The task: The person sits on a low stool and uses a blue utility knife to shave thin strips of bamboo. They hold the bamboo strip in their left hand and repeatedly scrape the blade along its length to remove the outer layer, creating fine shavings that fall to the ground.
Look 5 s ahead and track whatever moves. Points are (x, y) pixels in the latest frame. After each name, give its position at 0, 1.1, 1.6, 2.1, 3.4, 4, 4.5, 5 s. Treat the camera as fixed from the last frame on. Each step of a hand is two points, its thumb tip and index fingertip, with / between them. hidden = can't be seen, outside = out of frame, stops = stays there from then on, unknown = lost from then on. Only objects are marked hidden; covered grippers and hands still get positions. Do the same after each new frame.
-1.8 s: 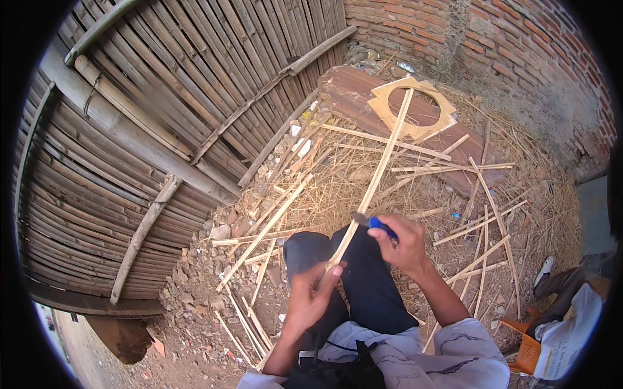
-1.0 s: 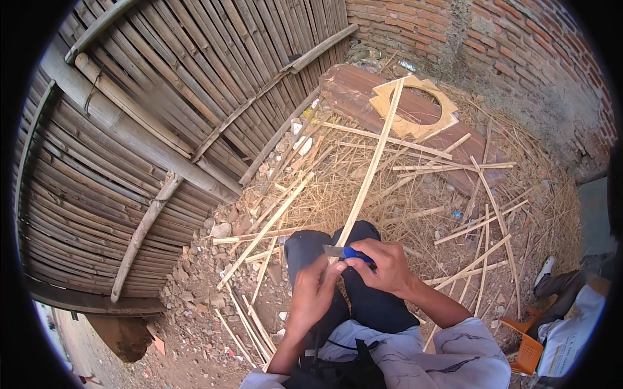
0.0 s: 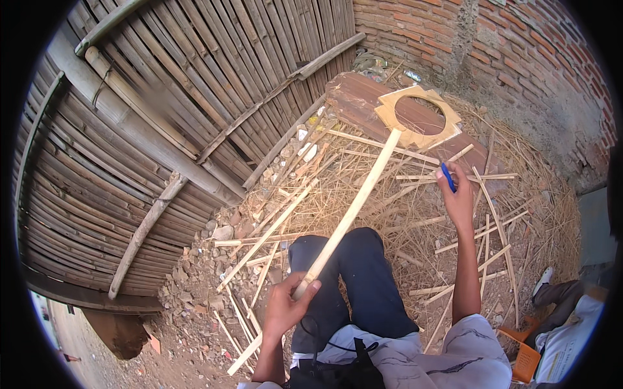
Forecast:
blue utility knife: (447, 174) (404, 241) (404, 238) (384, 251) (424, 183) (435, 177) (374, 235) (369, 244)
long bamboo strip: (339, 233) (392, 224) (394, 226) (382, 222) (362, 244) (314, 245) (359, 213) (372, 209)
left hand: (316, 283)/(312, 280) (357, 274)/(356, 270) (362, 273)/(359, 263) (354, 268)/(352, 257) (334, 286)/(335, 278) (297, 278)/(307, 281) (329, 255)/(349, 259) (341, 259)/(356, 256)
right hand: (441, 171)/(444, 165) (376, 246)/(374, 233) (378, 245)/(374, 229) (375, 259)/(383, 245) (420, 187)/(426, 180) (429, 175)/(433, 174) (368, 243)/(375, 230) (363, 254)/(372, 239)

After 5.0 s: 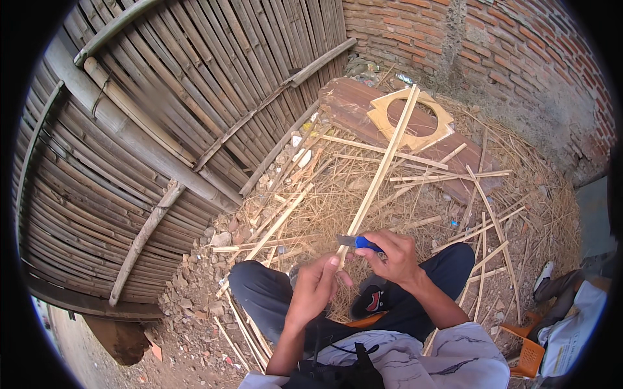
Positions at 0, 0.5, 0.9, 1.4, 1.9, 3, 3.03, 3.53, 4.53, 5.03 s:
blue utility knife: (361, 243) (363, 241) (365, 242) (381, 216) (415, 160) (381, 244) (378, 247) (357, 261) (361, 247) (401, 198)
long bamboo strip: (363, 209) (367, 209) (369, 211) (357, 229) (347, 246) (361, 211) (362, 211) (371, 209) (365, 212) (354, 233)
left hand: (335, 258)/(349, 256) (338, 263)/(346, 256) (337, 267)/(344, 267) (330, 276)/(336, 282) (315, 289)/(322, 290) (340, 266)/(334, 257) (340, 268)/(335, 256) (351, 272)/(341, 254) (343, 268)/(341, 256) (333, 280)/(333, 275)
right hand: (356, 253)/(364, 238) (359, 250)/(368, 237) (361, 251)/(371, 237) (377, 223)/(386, 211) (414, 159)/(418, 157) (370, 252)/(379, 240) (367, 254)/(376, 242) (351, 269)/(359, 254) (359, 254)/(369, 240) (393, 204)/(401, 194)

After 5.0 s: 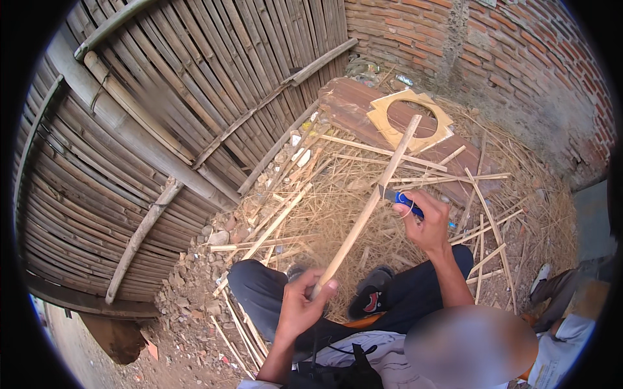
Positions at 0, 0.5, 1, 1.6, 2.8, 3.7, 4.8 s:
blue utility knife: (401, 199) (398, 205) (393, 211) (424, 171) (411, 206) (377, 220) (356, 248)
long bamboo strip: (354, 233) (358, 226) (359, 224) (351, 246) (339, 237) (351, 226) (359, 215)
left hand: (332, 281)/(333, 275) (343, 265)/(337, 246) (345, 257)/(341, 242) (336, 277)/(334, 264) (322, 267)/(332, 282) (321, 278)/(332, 269) (332, 270)/(334, 260)
right hand: (394, 205)/(402, 196) (390, 212)/(397, 202) (386, 219)/(395, 207) (415, 174)/(421, 167) (396, 210)/(395, 199) (364, 228)/(369, 220) (352, 256)/(362, 241)

